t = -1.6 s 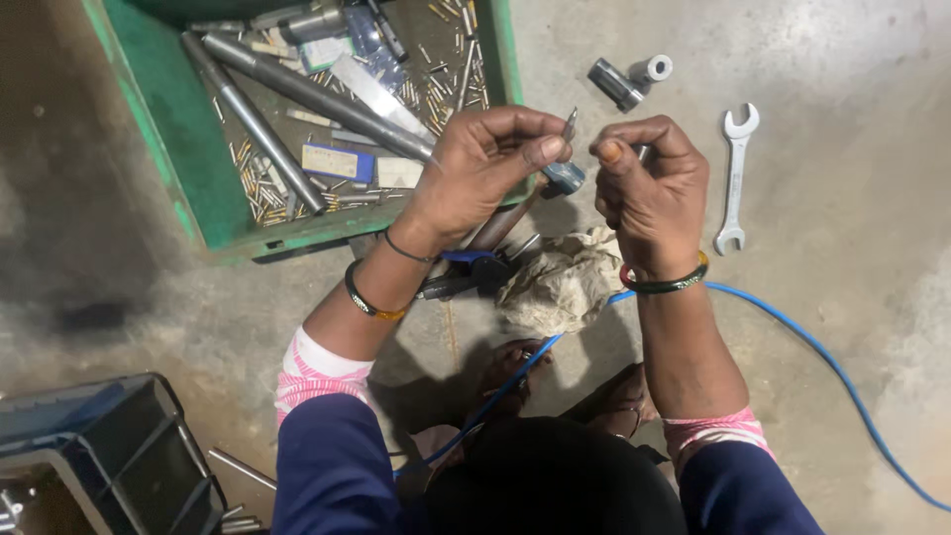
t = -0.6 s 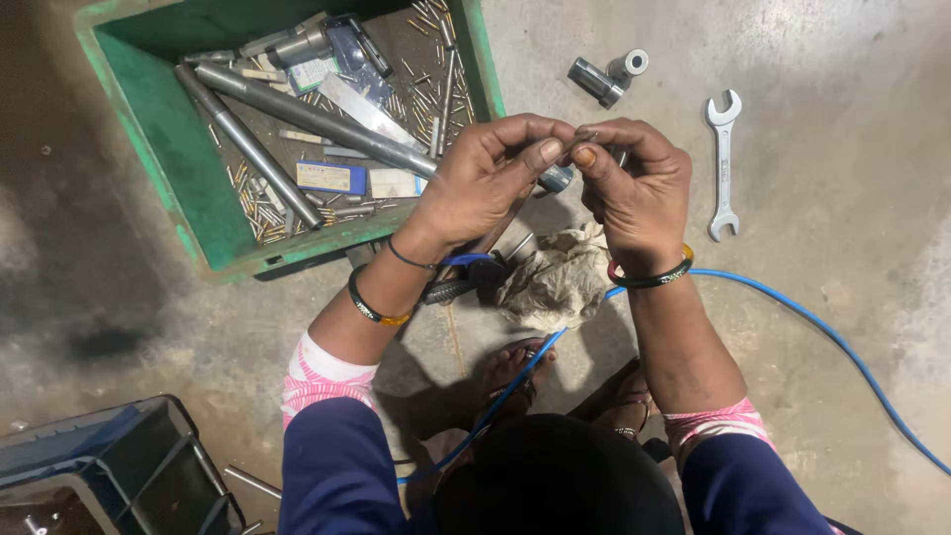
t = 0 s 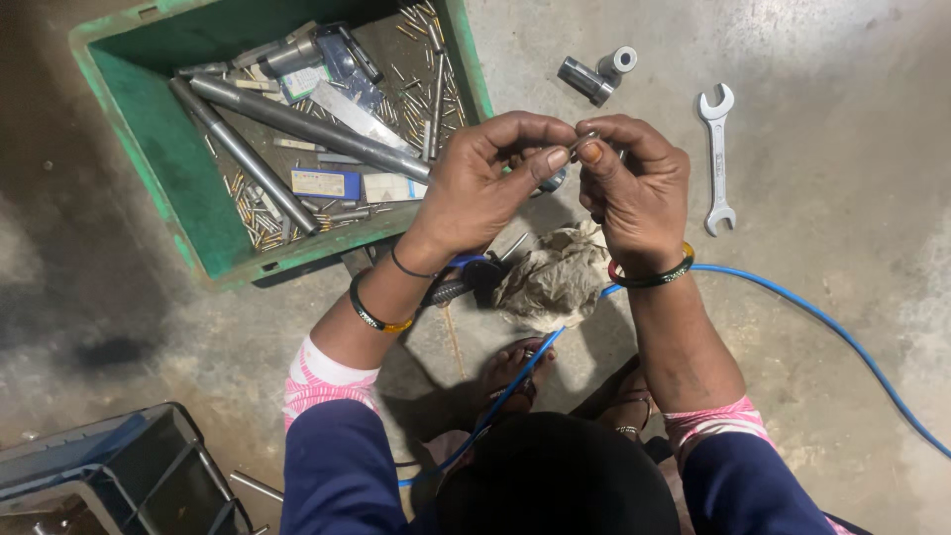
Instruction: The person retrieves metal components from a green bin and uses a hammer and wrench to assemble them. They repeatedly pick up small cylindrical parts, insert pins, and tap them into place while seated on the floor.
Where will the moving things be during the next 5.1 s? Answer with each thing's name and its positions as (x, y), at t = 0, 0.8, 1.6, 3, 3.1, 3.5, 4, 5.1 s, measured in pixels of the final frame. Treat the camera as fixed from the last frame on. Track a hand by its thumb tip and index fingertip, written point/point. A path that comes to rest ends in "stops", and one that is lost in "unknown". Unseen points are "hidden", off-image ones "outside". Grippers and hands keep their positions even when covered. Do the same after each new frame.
small drill bit: (587, 138) (584, 146) (564, 138) hidden hidden hidden hidden hidden
left hand: (561, 159)/(569, 140) (561, 161)/(564, 141) (453, 111)/(448, 91) (425, 94)/(427, 62) (451, 114)/(442, 67) (439, 100)/(444, 90) (398, 68)/(392, 57) unknown
right hand: (587, 145)/(585, 131) (583, 154)/(579, 140) (574, 144)/(569, 131) (626, 79)/(612, 56) (638, 76)/(626, 51) (625, 89)/(612, 61) (617, 81)/(610, 59) (697, 307)/(699, 302)

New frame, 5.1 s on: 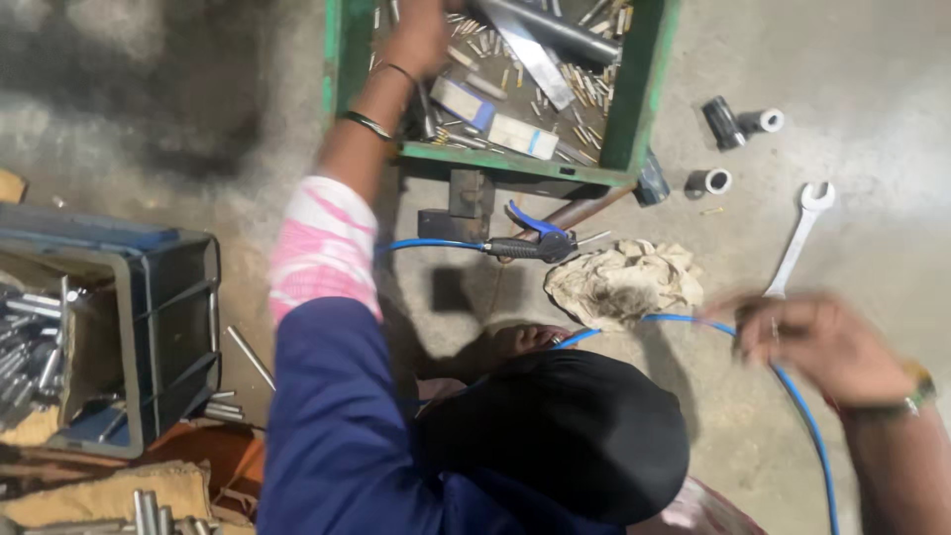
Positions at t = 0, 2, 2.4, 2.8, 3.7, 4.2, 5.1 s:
small drill bit: hidden hidden (574, 136) (587, 143) (591, 159) (595, 153) (601, 155)
right hand: (745, 352)/(748, 348) (690, 256)/(687, 258) (580, 142)/(579, 144) (600, 133)/(594, 137) (606, 143)/(600, 146) (612, 135)/(606, 139) (618, 138)/(612, 141)

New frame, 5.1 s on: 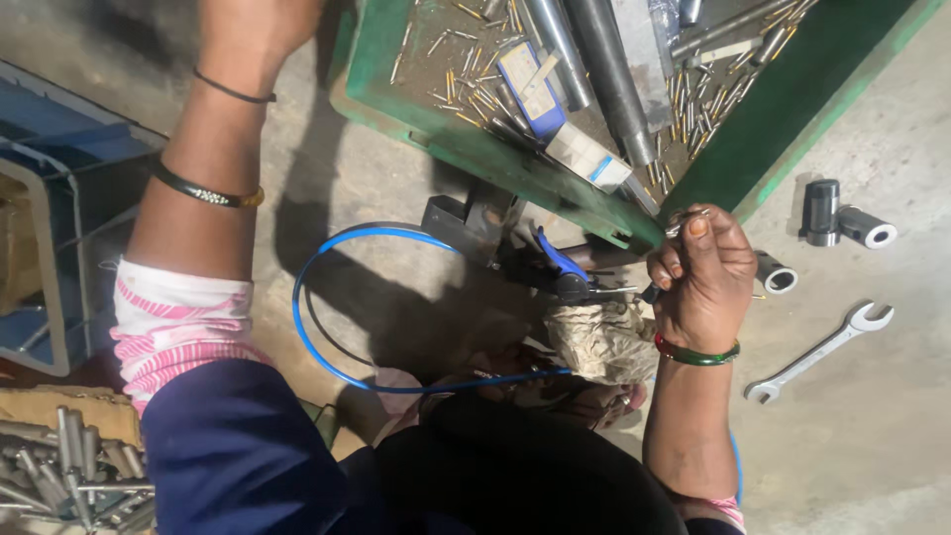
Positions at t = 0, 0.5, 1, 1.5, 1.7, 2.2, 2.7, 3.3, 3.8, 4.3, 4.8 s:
steel cylindrical tool holder: hidden hidden hidden hidden hidden (665, 270) (668, 283) (751, 327) (772, 357) (767, 364) (801, 379)
small metal pin: hidden hidden hidden hidden hidden (598, 89) (658, 215) (711, 267) (743, 300) (722, 292) hidden
small drill bit: (673, 230) (672, 229) (680, 234) (683, 241) (688, 239) (687, 201) (713, 196) (733, 284) (763, 318) (757, 324) (782, 334)
right hand: (704, 221)/(694, 218) (702, 220)/(693, 212) (712, 226)/(704, 215) (716, 233)/(708, 221) (721, 232)/(712, 222) (713, 195)/(707, 183) (725, 207)/(717, 186) (718, 292)/(736, 275) (746, 319)/(765, 312) (746, 320)/(763, 317) (749, 305)/(768, 309)

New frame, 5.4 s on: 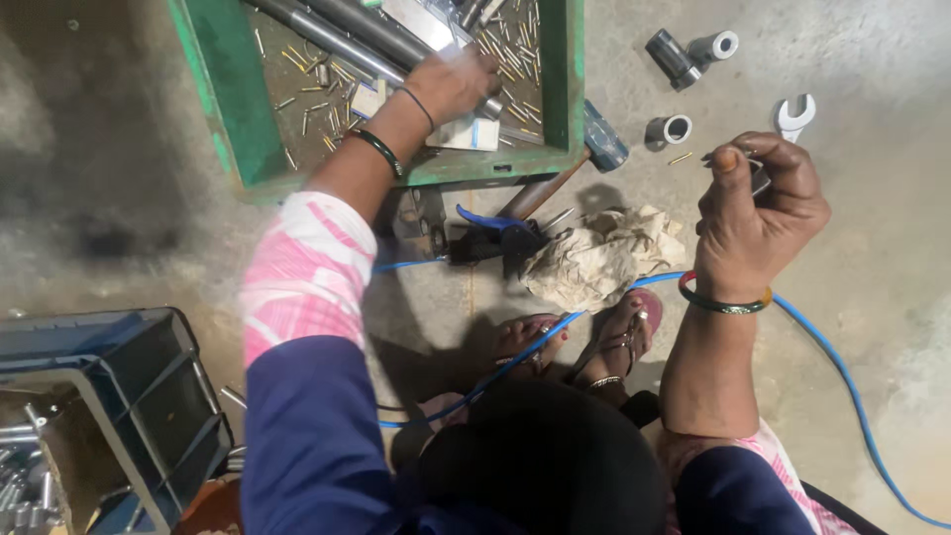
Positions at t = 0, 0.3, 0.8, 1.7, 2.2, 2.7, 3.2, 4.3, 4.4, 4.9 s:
steel cylindrical tool holder: (758, 180) (759, 179) (739, 166) (724, 160) (702, 152) (859, 174) outside outside outside outside
small drill bit: (709, 156) (715, 159) (694, 154) (677, 149) hidden hidden hidden outside outside hidden
white box with blue stripe: (467, 134) (467, 134) (467, 134) (467, 134) (499, 45) (491, 56) stops
long thick steel rod: (383, 33) (340, 63) stops
left hand: (483, 89)/(485, 87) (422, 134)/(418, 132) (495, 81)/(503, 70) (429, 56)/(420, 51) (483, 76)/(469, 56) (631, 212)/(626, 208) outside outside outside outside
right hand: (728, 144)/(735, 154) (732, 145)/(743, 152) (712, 140)/(722, 143) (696, 130)/(702, 140) (667, 131)/(676, 121) (810, 142)/(841, 115) outside outside outside outside

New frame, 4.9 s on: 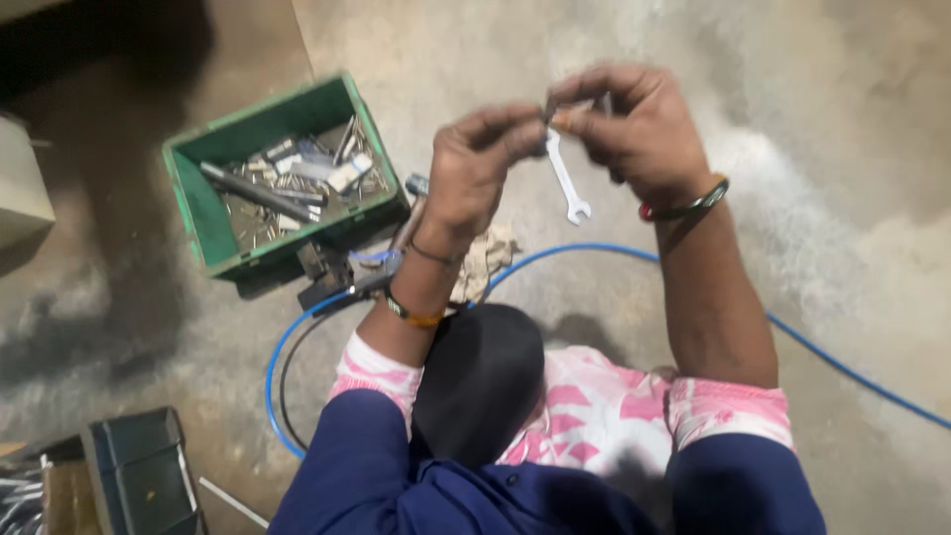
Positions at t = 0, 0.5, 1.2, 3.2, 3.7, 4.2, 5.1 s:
steel cylindrical tool holder: (606, 110) (617, 141) (699, 16) hidden (647, 126) (646, 115) (657, 82)
small metal pin: (547, 116) (491, 164) (414, 33) (511, 209) (515, 196) (551, 118) (612, 52)
left hand: (526, 131)/(530, 107) (488, 166)/(492, 158) (424, 84)/(400, 60) (510, 203)/(510, 201) (519, 192)/(519, 183) (543, 127)/(546, 113) (594, 75)/(599, 49)
right hand: (563, 121)/(561, 107) (628, 112)/(619, 112) (664, 32)/outside unknown

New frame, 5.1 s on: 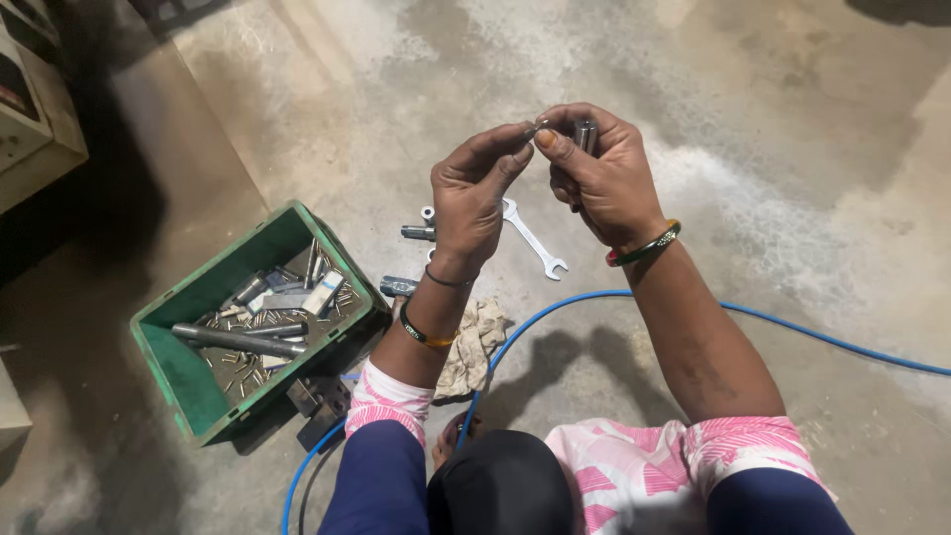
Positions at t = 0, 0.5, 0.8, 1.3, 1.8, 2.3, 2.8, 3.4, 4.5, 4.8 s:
steel cylindrical tool holder: (582, 149) (586, 150) hidden hidden hidden (410, 281) (421, 293) (406, 288) (396, 291) (418, 282)
small metal pin: (532, 129) (533, 132) (512, 217) (498, 279) (497, 254) stops
air blow gun with blue hose: (378, 388) (378, 388) (378, 388) (378, 388) (384, 389) (404, 468) (363, 455) stops
white box with blue stripe: (322, 291) (322, 291) (322, 291) (322, 291) (322, 291) (322, 291) (339, 292) (205, 384) stops
left hand: (522, 153)/(519, 130) (526, 151)/(524, 126) (478, 174)/(479, 165) (498, 278)/(493, 271) (399, 420)/(383, 392) (404, 456)/(404, 436) (360, 313)/(341, 299) (338, 273)/(341, 271) unknown
right hand: (545, 134)/(542, 128) (547, 134)/(539, 126) (573, 151)/(582, 150) (631, 184)/(642, 192) (494, 233)/(509, 240) (390, 283)/(395, 283) (403, 290)/(409, 290) (383, 304)/(389, 285) (372, 306)/(382, 290) (403, 272)/(412, 262)

